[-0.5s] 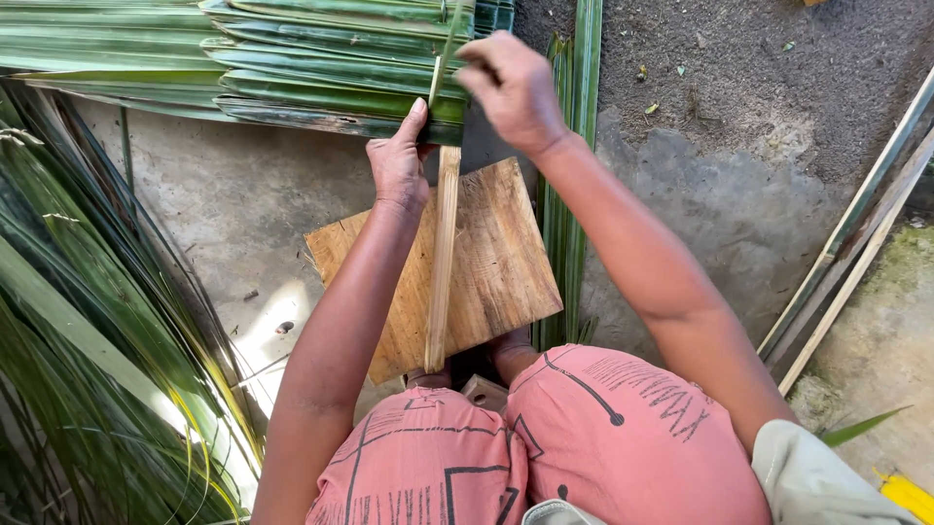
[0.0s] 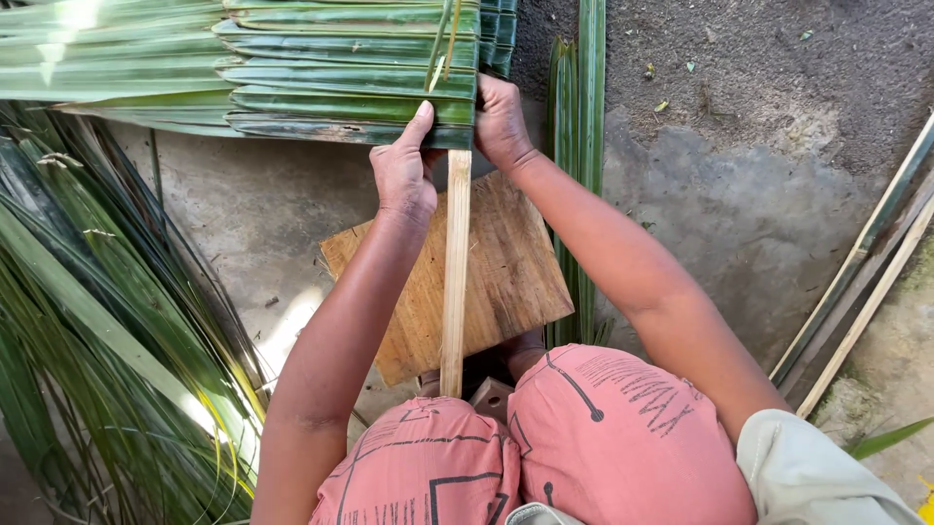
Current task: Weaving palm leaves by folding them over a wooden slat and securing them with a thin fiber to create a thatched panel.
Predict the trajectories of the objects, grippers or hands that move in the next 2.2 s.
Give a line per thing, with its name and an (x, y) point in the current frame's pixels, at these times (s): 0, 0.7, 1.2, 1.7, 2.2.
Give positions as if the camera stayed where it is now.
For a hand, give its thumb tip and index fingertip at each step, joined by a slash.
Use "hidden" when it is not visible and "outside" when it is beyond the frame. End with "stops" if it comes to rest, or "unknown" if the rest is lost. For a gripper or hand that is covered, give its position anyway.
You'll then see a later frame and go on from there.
thin green fiber strip: (439, 51) (439, 65) (445, 67) (446, 68) (448, 91)
right hand: (451, 104)/(445, 99) (455, 106)/(445, 121) (451, 111)/(447, 120) (452, 113)/(454, 117) (457, 124)/(455, 104)

